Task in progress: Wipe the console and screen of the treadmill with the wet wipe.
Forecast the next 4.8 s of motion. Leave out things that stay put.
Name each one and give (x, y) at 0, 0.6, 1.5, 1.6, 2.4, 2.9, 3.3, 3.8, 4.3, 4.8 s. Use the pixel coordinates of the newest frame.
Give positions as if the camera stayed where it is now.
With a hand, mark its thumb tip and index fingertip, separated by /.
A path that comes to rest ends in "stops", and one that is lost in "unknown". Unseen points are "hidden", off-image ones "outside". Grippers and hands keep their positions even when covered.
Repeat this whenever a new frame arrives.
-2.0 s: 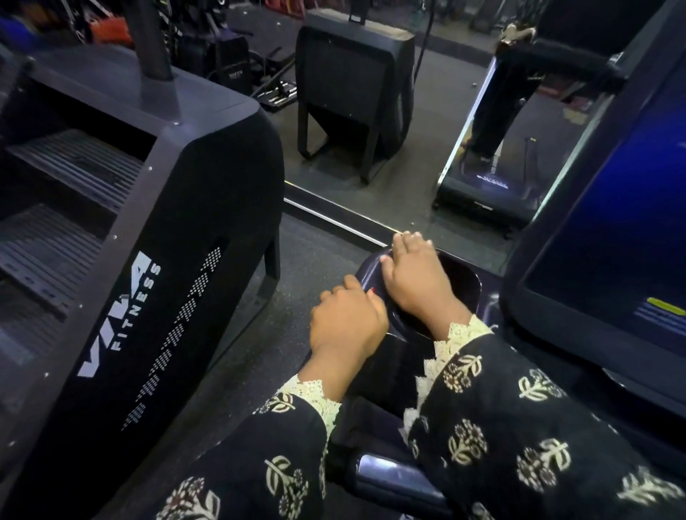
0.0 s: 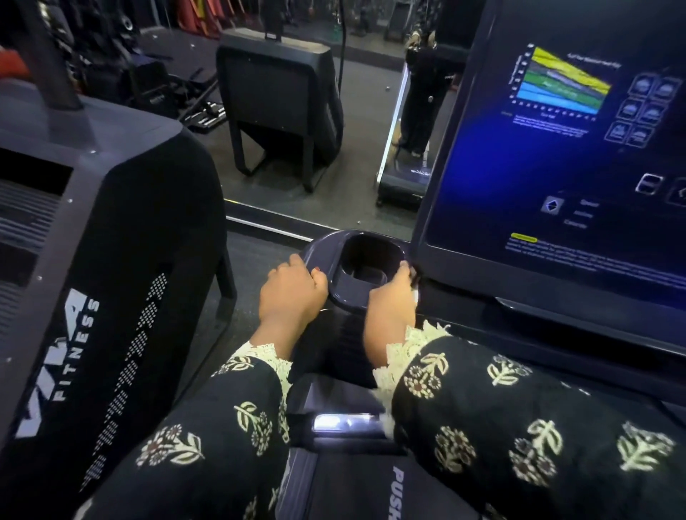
white wet wipe: hidden (418, 280) (349, 315) (324, 297) hidden hidden hidden (402, 272) (336, 277) (334, 286)
left hand: (312, 268)/(296, 267) (311, 271)/(296, 272) (306, 276)/(292, 258) (296, 274)/(291, 257) (303, 280)/(292, 267) (302, 279)/(296, 269) (301, 279)/(295, 272) (300, 277)/(293, 272) (302, 280)/(295, 272) (306, 277)/(296, 271)

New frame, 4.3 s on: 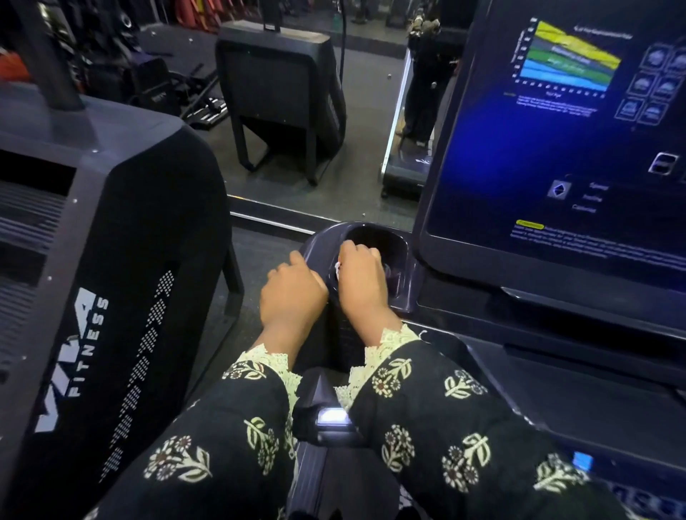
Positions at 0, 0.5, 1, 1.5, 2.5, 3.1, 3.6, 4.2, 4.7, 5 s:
white wet wipe: (338, 270) (336, 279) (343, 248) (353, 267) hidden hidden (405, 242) (375, 241) (348, 240) (345, 273)
right hand: (348, 258)/(344, 253) (338, 263)/(347, 263) (344, 245)/(345, 241) (347, 267)/(358, 267) (371, 256)/(371, 250) (379, 256)/(381, 251) (374, 236)/(377, 228) (362, 258)/(361, 257) (349, 242)/(343, 233) (346, 277)/(343, 278)

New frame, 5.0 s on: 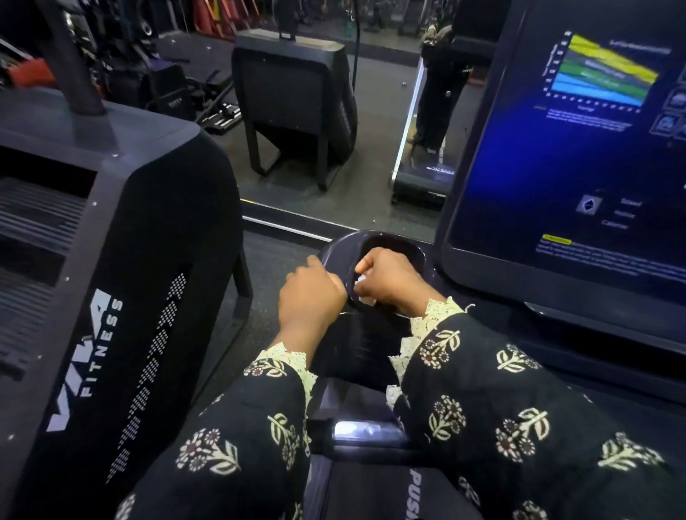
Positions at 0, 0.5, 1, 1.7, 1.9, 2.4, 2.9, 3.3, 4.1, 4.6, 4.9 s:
white wet wipe: (362, 283) (348, 322) (426, 287) (416, 377) (405, 362) (393, 388) (445, 319) (472, 335) (542, 358) (574, 351) (555, 361)
left hand: (321, 276)/(313, 270) (324, 277)/(312, 261) (336, 294)/(309, 267) (342, 315)/(319, 274) (357, 333)/(334, 283) (373, 351)/(347, 299) (414, 351)/(378, 305) (453, 363)/(453, 302) (470, 374)/(498, 306) (502, 363)/(518, 316) (542, 362)/(553, 317)
right hand: (364, 287)/(361, 288) (357, 343)/(342, 334) (428, 343)/(418, 332) (422, 363)/(418, 351) (409, 350)/(419, 333) (403, 377)/(398, 362) (471, 332)/(456, 308) (485, 334)/(492, 322) (555, 356)/(558, 343) (600, 342)/(596, 356) (574, 349)/(573, 354)

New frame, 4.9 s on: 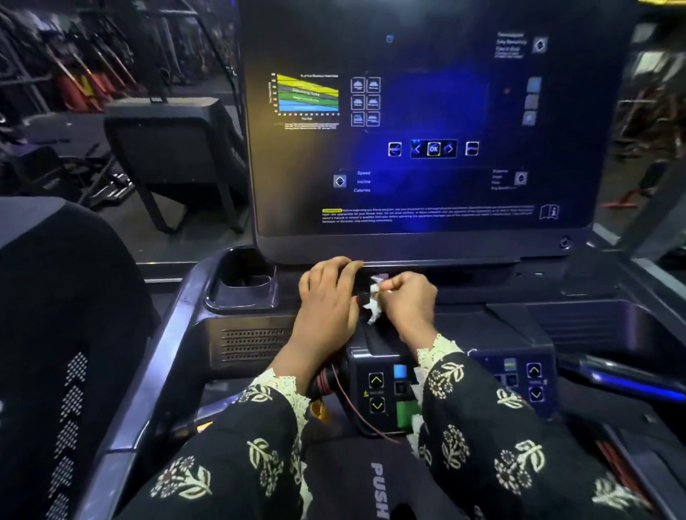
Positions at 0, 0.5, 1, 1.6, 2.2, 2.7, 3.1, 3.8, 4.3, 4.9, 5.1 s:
white wet wipe: (374, 300) (404, 284) (419, 297) (504, 277) (538, 278) (569, 259) (572, 272) (578, 295) (621, 310) (584, 278) (595, 274)
left hand: (352, 301)/(353, 266) (363, 314)/(364, 266) (403, 312)/(402, 253) (420, 301)/(438, 242) (481, 308)/(500, 247) (489, 298)/(510, 239) (492, 298)/(511, 240) (527, 296)/(536, 261) (570, 299)/(570, 285) (554, 292)/(564, 233) (558, 291)/(570, 229)
right hand: (383, 287)/(383, 290) (413, 277)/(415, 278) (438, 281)/(439, 286) (517, 274)/(516, 270) (551, 278)/(547, 273) (571, 269)/(561, 266) (574, 287)/(553, 281) (591, 289)/(582, 287) (619, 299)/(632, 298) (583, 306)/(570, 287) (615, 295)/(594, 273)

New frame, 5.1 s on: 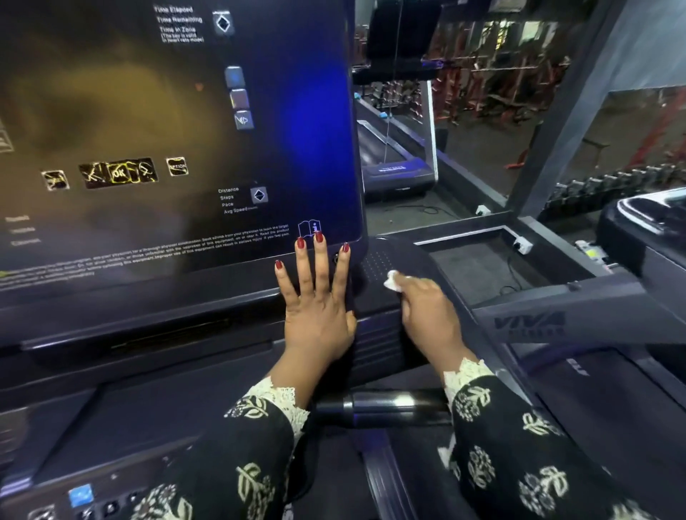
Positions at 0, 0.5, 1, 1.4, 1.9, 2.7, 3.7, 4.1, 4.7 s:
white wet wipe: (392, 281) (406, 277) (389, 302) (391, 298) (424, 278) hidden hidden hidden hidden
left hand: (350, 310)/(338, 245) (357, 310)/(337, 245) (357, 310)/(337, 245) (345, 315)/(340, 245) (356, 298)/(366, 238) (356, 294)/(361, 234) (350, 286)/(355, 231) stops
right hand: (410, 302)/(393, 279) (423, 283)/(405, 273) (396, 323)/(386, 307) (397, 318)/(392, 305) (437, 287)/(429, 270) (370, 298)/(358, 296) (350, 267)/(346, 270) unknown

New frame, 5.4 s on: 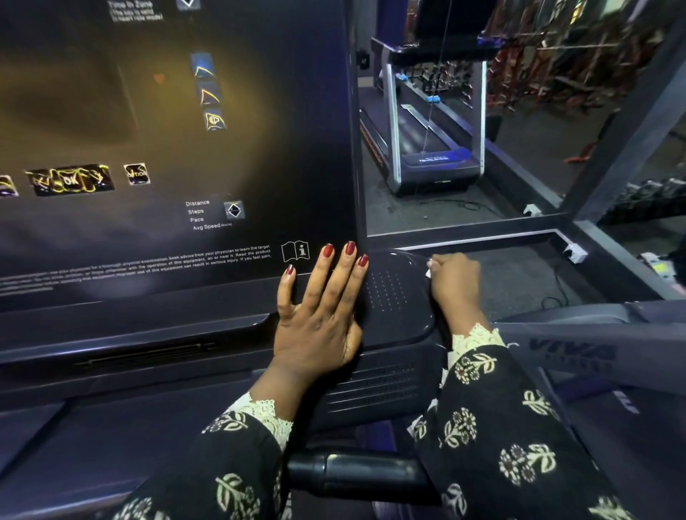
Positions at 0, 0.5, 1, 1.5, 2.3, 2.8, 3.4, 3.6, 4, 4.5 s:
white wet wipe: (430, 268) (434, 286) (449, 302) (476, 313) (453, 306) (436, 331) (444, 346) (472, 384) (490, 343) (481, 325)
left hand: (349, 312)/(355, 255) (349, 315)/(355, 255) (368, 328)/(399, 285) (375, 353)/(380, 315) (377, 353)/(383, 315) (369, 355)/(374, 326) (371, 356)/(373, 333) (393, 362)/(386, 340) (425, 372)/(426, 316) (422, 391)/(425, 318)
right hand: (436, 261)/(435, 261) (433, 288)/(427, 284) (453, 302)/(448, 299) (474, 310)/(469, 325) (455, 316)/(464, 308) (448, 370)/(442, 354) (451, 394)/(457, 373) (467, 435)/(479, 419) (501, 354)/(505, 353) (492, 337)/(485, 348)

